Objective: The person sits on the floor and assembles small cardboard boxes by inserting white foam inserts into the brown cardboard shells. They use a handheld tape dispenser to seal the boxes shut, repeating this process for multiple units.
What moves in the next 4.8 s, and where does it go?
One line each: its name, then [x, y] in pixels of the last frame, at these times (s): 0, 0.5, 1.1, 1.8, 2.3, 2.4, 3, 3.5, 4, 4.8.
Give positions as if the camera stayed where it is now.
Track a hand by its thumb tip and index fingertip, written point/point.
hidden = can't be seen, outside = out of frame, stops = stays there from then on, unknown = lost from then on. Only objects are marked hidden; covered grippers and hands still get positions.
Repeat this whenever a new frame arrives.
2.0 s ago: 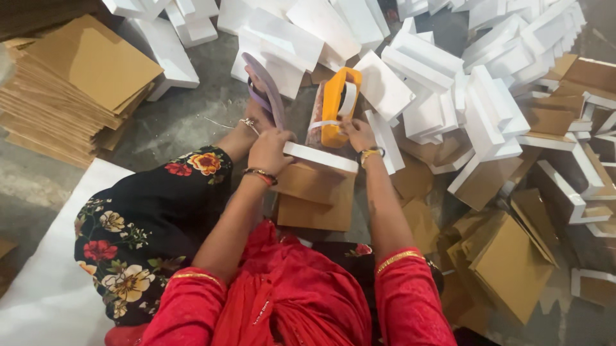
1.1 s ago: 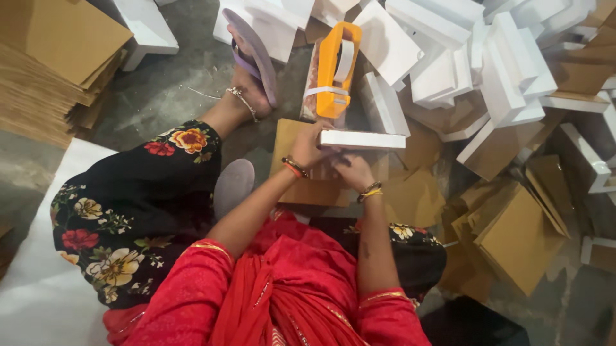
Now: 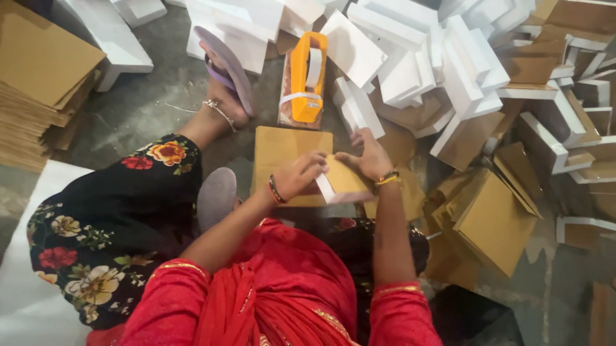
white L-shaped foam insert: [358, 108] [358, 108] [353, 117] [283, 177] [282, 185] [286, 182] [297, 169] [297, 167] [290, 172] [302, 171]
brown cardboard sheet: [289, 161] [289, 161] [293, 171] [276, 159] [285, 157] [290, 171] [300, 178] [292, 184] hidden hidden
brown cardboard sheet: hidden hidden [385, 191] [385, 191] [385, 191] [385, 191] [382, 192] [382, 189] [292, 191] [293, 192]
left hand: [317, 175]/[324, 168] [288, 154]/[286, 140] [265, 153]/[254, 125] [264, 145]/[253, 124] [273, 174]/[265, 157] [270, 186]/[263, 162] [274, 168]/[276, 150] [278, 167]/[283, 150] [285, 158]/[287, 153] [274, 176]/[288, 157]
right hand: [340, 159]/[352, 140] [375, 166]/[379, 149] [367, 137]/[363, 129] [295, 174]/[298, 152] [285, 175]/[277, 152] [283, 175]/[275, 148] [386, 202]/[375, 179] [397, 185]/[393, 178] [299, 183]/[291, 170] [315, 176]/[332, 135]

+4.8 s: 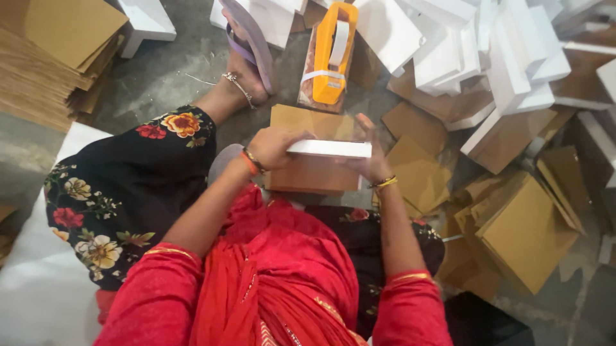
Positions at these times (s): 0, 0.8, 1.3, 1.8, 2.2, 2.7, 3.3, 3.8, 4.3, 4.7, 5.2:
white L-shaped foam insert: [325, 154] [303, 126] [300, 128] [297, 122] [300, 122] [300, 123] [303, 124] [321, 124] [357, 130] [356, 137] [358, 135]
brown cardboard sheet: [313, 174] [295, 148] [294, 150] [289, 146] [295, 146] [295, 147] [296, 149] [318, 148] [342, 153] [346, 157] [346, 157]
left hand: [295, 156]/[311, 138] [276, 127]/[269, 102] [322, 134]/[328, 119] [322, 128]/[326, 112] [319, 130]/[326, 112] [318, 131]/[328, 113] [315, 127]/[328, 115] [292, 128]/[294, 109] [320, 129]/[325, 110] [328, 141]/[324, 119] [331, 146]/[318, 136]
right hand: [337, 161]/[361, 119] [326, 147]/[332, 135] [329, 141]/[333, 124] [342, 110]/[345, 120] [342, 133]/[347, 120] [336, 113]/[339, 116] [334, 137]/[338, 122] [341, 75]/[350, 70] [337, 128]/[335, 136] [328, 147]/[326, 148] [337, 100]/[345, 108]

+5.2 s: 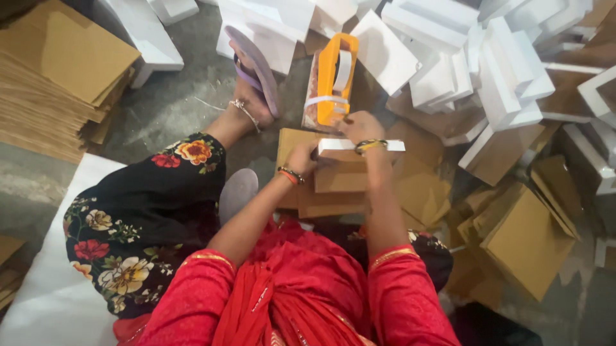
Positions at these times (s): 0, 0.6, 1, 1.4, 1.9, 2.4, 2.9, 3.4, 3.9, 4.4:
white L-shaped foam insert: [356, 152] [353, 158] [346, 156] [356, 186] [356, 184] [334, 122] [283, 136] [284, 133] stops
brown cardboard sheet: hidden hidden [341, 154] [357, 177] [362, 178] hidden hidden hidden hidden hidden
brown cardboard sheet: [346, 173] [346, 181] [340, 180] hidden hidden hidden [279, 155] stops
left hand: [330, 163]/[318, 155] [329, 168]/[328, 149] [328, 166]/[328, 149] [328, 175]/[332, 169] [328, 178]/[334, 169] [305, 145]/[299, 117] [307, 141]/[318, 133] [309, 139]/[309, 130] [306, 134]/[313, 127] [304, 136]/[315, 127]
right hand: [334, 120]/[342, 127] [330, 134]/[334, 138] [325, 129]/[334, 129] [356, 183]/[351, 172] [372, 197]/[360, 157] [358, 150]/[351, 139] [332, 97]/[330, 97] [324, 149]/[326, 157] [325, 146]/[338, 160] [329, 113]/[328, 126]

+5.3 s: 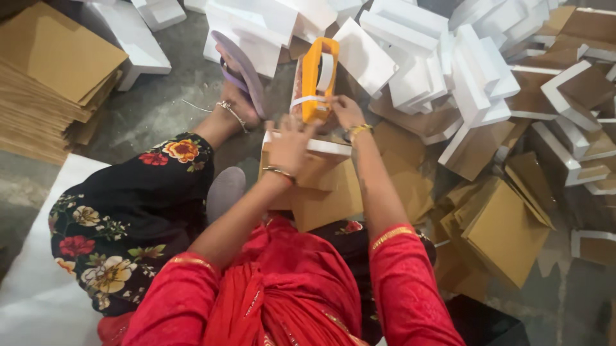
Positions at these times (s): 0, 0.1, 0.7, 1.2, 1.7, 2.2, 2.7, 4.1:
white L-shaped foam insert: [307, 149] [316, 146] [345, 158] [346, 159] [346, 170] [345, 178] [532, 124] [525, 143]
white L-shaped foam insert: [365, 56] [365, 56] [365, 56] [365, 56] [365, 56] [365, 56] [365, 56] [345, 152]
brown cardboard sheet: hidden hidden hidden hidden [348, 163] [353, 176] [527, 106] [526, 157]
brown cardboard sheet: [303, 170] [310, 166] [339, 178] [337, 181] hidden hidden hidden hidden
left hand: [308, 150]/[315, 122] [289, 149]/[292, 126] [312, 163]/[313, 140] [311, 166]/[311, 148] [317, 173]/[330, 162] [307, 175]/[325, 159] [296, 170]/[290, 147] [286, 183]/[281, 151]
right hand: [331, 96]/[333, 100] [331, 92]/[334, 96] [319, 169]/[323, 176] [333, 130]/[337, 138] [349, 146]/[340, 154] [347, 162]/[354, 135] [466, 144]/[467, 133] [356, 156]/[369, 140]

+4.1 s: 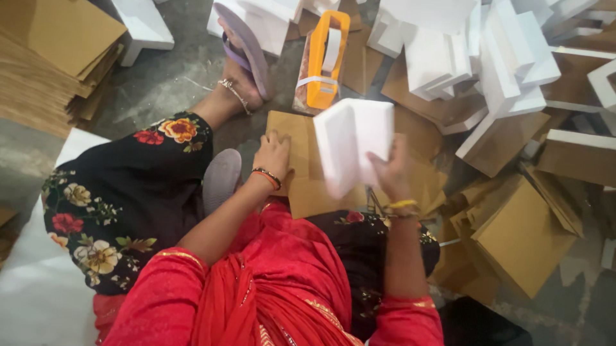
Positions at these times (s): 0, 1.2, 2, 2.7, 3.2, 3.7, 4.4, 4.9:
white L-shaped foam insert: [353, 144] [322, 185] [316, 165] [301, 165] [314, 160] [313, 165] [319, 159] [297, 136]
brown cardboard sheet: [322, 173] [328, 149] [315, 176] hidden hidden hidden [314, 154] hidden
brown cardboard sheet: [419, 178] [419, 178] [407, 162] [290, 189] [295, 183] [301, 184] [303, 179] [286, 158]
left hand: [291, 171]/[288, 138] [316, 191]/[324, 160] [295, 160]/[304, 144] [308, 147]/[314, 146] [291, 171]/[313, 145] [286, 162]/[301, 146] [286, 167]/[301, 147] [278, 145]/[273, 131]
right hand: [365, 149]/[381, 132] [321, 181]/[317, 161] [413, 171]/[441, 148] [318, 172]/[311, 165] [314, 170]/[305, 161] [342, 169]/[343, 153] [340, 168]/[346, 155] [319, 149]/[329, 136]

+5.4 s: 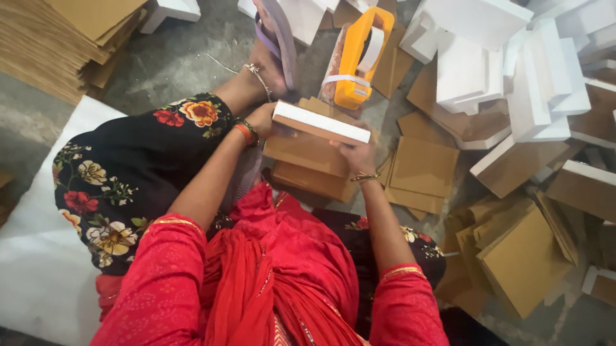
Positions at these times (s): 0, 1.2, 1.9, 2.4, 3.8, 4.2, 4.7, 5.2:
white L-shaped foam insert: [321, 127] [318, 116] [317, 121] [322, 122] [372, 144] [366, 145] [364, 144] [364, 178]
brown cardboard sheet: [310, 149] [312, 138] [312, 143] [317, 146] [357, 166] [354, 166] [353, 166] hidden
left hand: [294, 136]/[296, 115] [326, 113]/[341, 104] [329, 127]/[342, 111] [327, 121]/[342, 114] [332, 136]/[342, 120] [342, 146]/[340, 127] [338, 149]/[339, 133] [341, 169]/[351, 163]
right hand: [333, 144]/[348, 131] [369, 126]/[365, 132] [358, 97]/[358, 104] [369, 115]/[366, 110] [346, 150]/[343, 153] [335, 152]/[334, 161] [351, 115]/[353, 117] [362, 157]/[376, 144]

